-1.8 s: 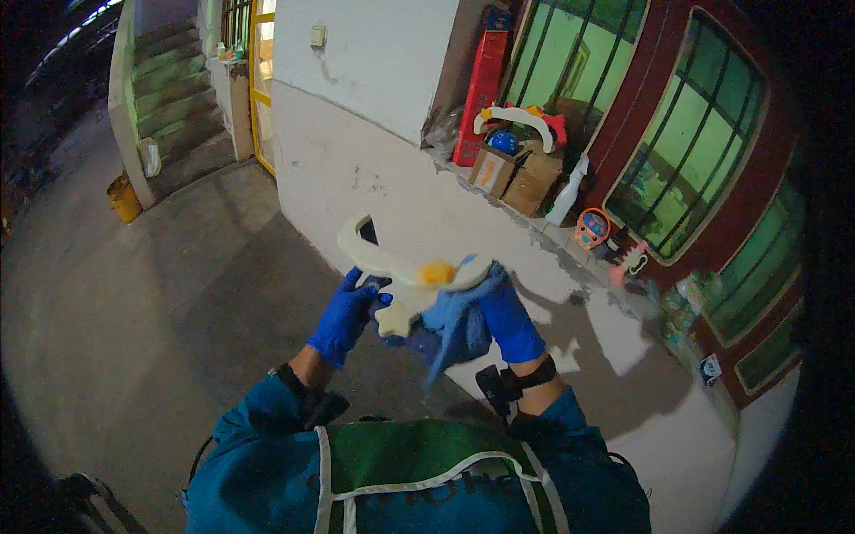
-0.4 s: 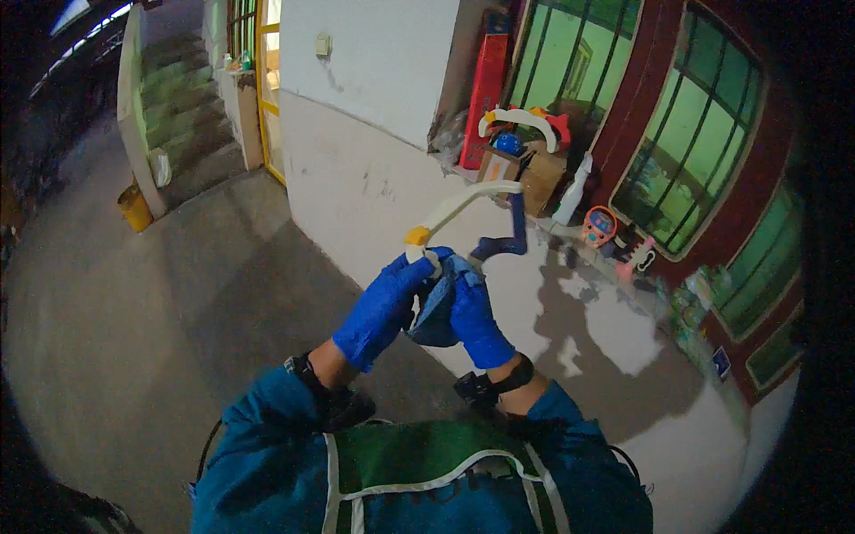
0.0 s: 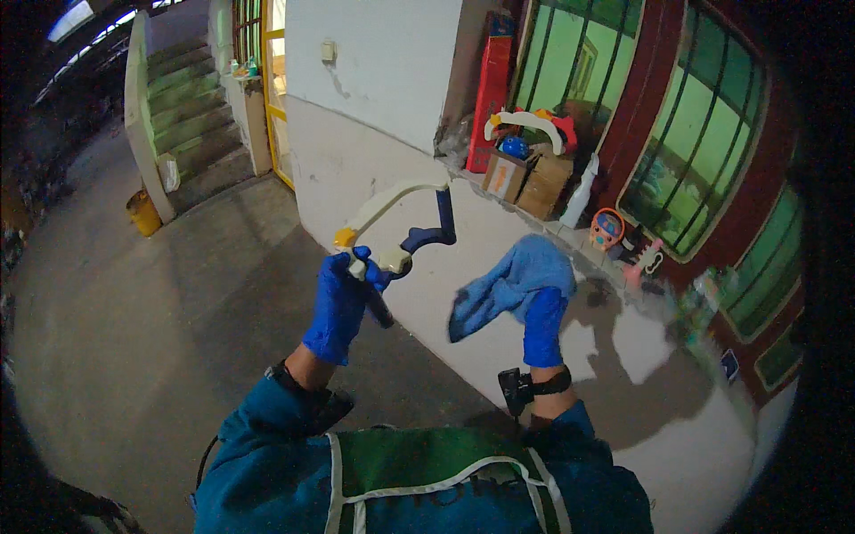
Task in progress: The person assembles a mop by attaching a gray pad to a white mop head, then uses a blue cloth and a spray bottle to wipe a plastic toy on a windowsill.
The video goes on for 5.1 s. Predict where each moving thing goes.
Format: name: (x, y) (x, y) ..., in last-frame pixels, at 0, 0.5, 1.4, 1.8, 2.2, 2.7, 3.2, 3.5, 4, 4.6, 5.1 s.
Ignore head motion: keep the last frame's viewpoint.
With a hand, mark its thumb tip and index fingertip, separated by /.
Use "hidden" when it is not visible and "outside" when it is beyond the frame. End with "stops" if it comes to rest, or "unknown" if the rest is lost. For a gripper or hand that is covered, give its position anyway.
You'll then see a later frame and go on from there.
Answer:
white and navy plastic toy frame with yellow star: (401, 238) (439, 267) (448, 273) (481, 275) (466, 291) (467, 297) (468, 303) (473, 301) (473, 296) (462, 274) (452, 277)
blue cloth: (514, 278) (499, 250) (500, 290) (532, 319) (514, 290) (458, 288) (592, 270) (510, 282) (500, 330) (533, 312) (505, 314)
left hand: (348, 254)/(367, 252) (384, 266)/(404, 263) (381, 246)/(389, 262) (423, 283)/(423, 282) (466, 322)/(462, 284) (469, 337)/(469, 304) (452, 305)/(436, 286) (476, 325)/(464, 302) (452, 305)/(432, 298) (405, 237)/(408, 244) (382, 231)/(391, 253)
right hand: (525, 262)/(520, 258) (490, 233)/(492, 233) (483, 284)/(502, 273) (582, 280)/(561, 275) (476, 310)/(485, 259) (459, 270)/(468, 271) (636, 244)/(614, 234) (489, 290)/(491, 269) (512, 284)/(500, 289) (526, 273)/(519, 268) (515, 284)/(505, 279)

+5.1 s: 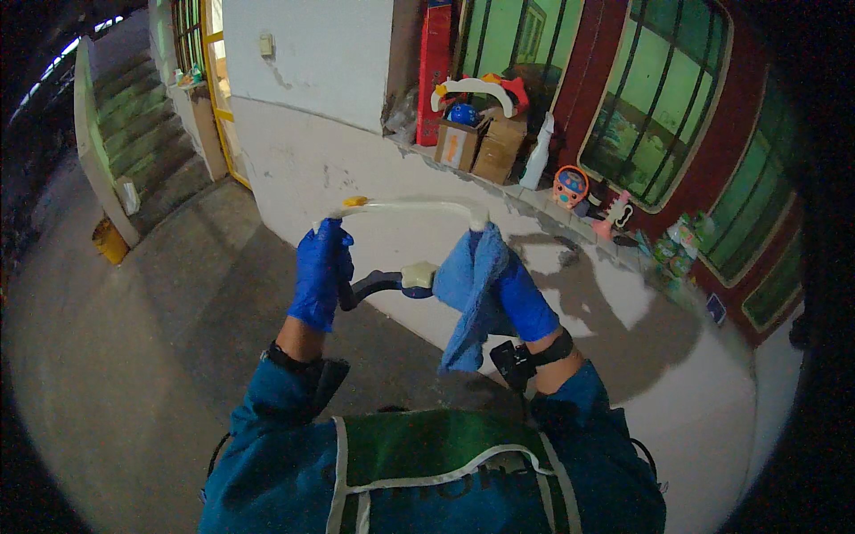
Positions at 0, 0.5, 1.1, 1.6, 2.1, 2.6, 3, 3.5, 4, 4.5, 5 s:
white and navy plastic toy frame with yellow star: (409, 256) (414, 251) (420, 318) (427, 315) (428, 319) (403, 280) (418, 268) (460, 246) (454, 217) (436, 203) (437, 210)
blue cloth: (470, 287) (472, 280) (461, 272) (520, 255) (457, 276) (525, 289) (482, 306) (449, 300) (446, 249) (414, 248) (417, 241)
left hand: (332, 219)/(344, 240) (331, 230)/(343, 252) (437, 277)/(436, 209) (413, 245)/(404, 225) (408, 221)/(394, 233) (317, 207)/(335, 215) (333, 208)/(350, 216) (408, 235)/(417, 229) (400, 240)/(404, 218) (369, 238)/(400, 224) (377, 242)/(411, 228)
right hand: (475, 255)/(465, 251) (460, 249)/(472, 236) (446, 248)/(448, 239) (531, 213)/(515, 207) (434, 287)/(436, 271) (491, 289)/(497, 277) (465, 284)/(464, 283) (424, 308)/(428, 303) (419, 237)/(424, 216) (392, 266)/(395, 242) (390, 244)/(396, 239)

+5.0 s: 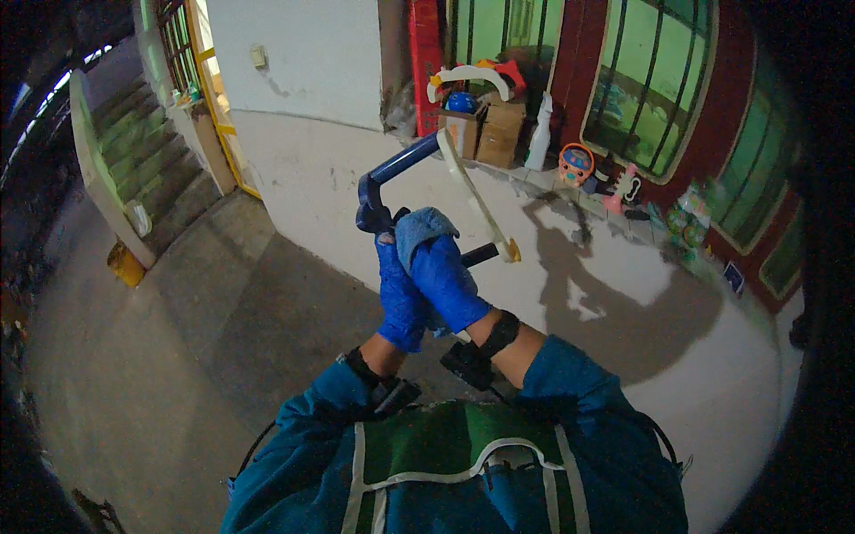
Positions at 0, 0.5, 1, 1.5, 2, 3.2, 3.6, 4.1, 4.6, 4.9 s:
white and navy plastic toy frame with yellow star: (441, 200) (430, 195) (418, 192) (400, 187) (445, 196) (438, 185) (447, 210) (384, 211) (431, 236) (464, 215)
blue cloth: (425, 234) (421, 236) (432, 267) (424, 281) (402, 208) (421, 245) (525, 233) (490, 272) (511, 305) (523, 300)
left hand: (384, 238)/(417, 222) (369, 230)/(397, 209) (353, 214)/(385, 195) (336, 210)/(356, 190) (413, 239)/(411, 219) (393, 219)/(390, 197) (395, 217)/(408, 221) (325, 212)/(351, 207) (394, 231)/(420, 225) (407, 206)/(433, 203)
right hand: (398, 239)/(404, 233) (387, 231)/(391, 214) (404, 266)/(410, 249) (401, 292)/(398, 258) (375, 214)/(387, 176) (431, 236)/(429, 209) (502, 187)/(511, 160) (474, 273)/(486, 226) (496, 266)/(490, 279) (541, 240)/(510, 259)

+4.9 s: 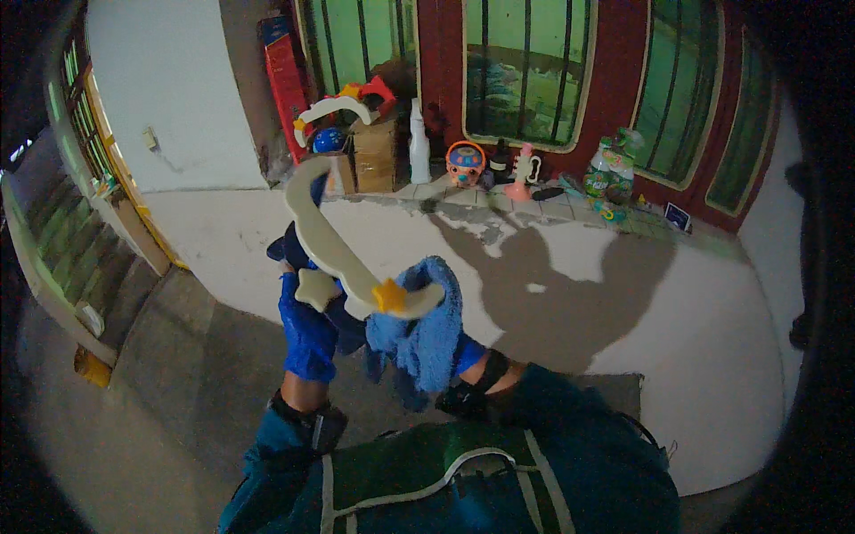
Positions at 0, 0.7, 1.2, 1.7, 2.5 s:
white and navy plastic toy frame with yellow star: (341, 264) (406, 204) (492, 223) (621, 221) (650, 205)
blue cloth: (421, 334) (467, 275) (505, 304) (620, 293) (646, 251)
left hand: (287, 269)/(313, 258) (404, 255)/(409, 254) (442, 250)/(440, 251) (538, 206)/(534, 178) (522, 228)/(533, 209)
right hand: (424, 266)/(396, 297) (455, 234)/(444, 246) (509, 285)/(502, 286) (622, 264)/(618, 260) (670, 206)/(664, 206)

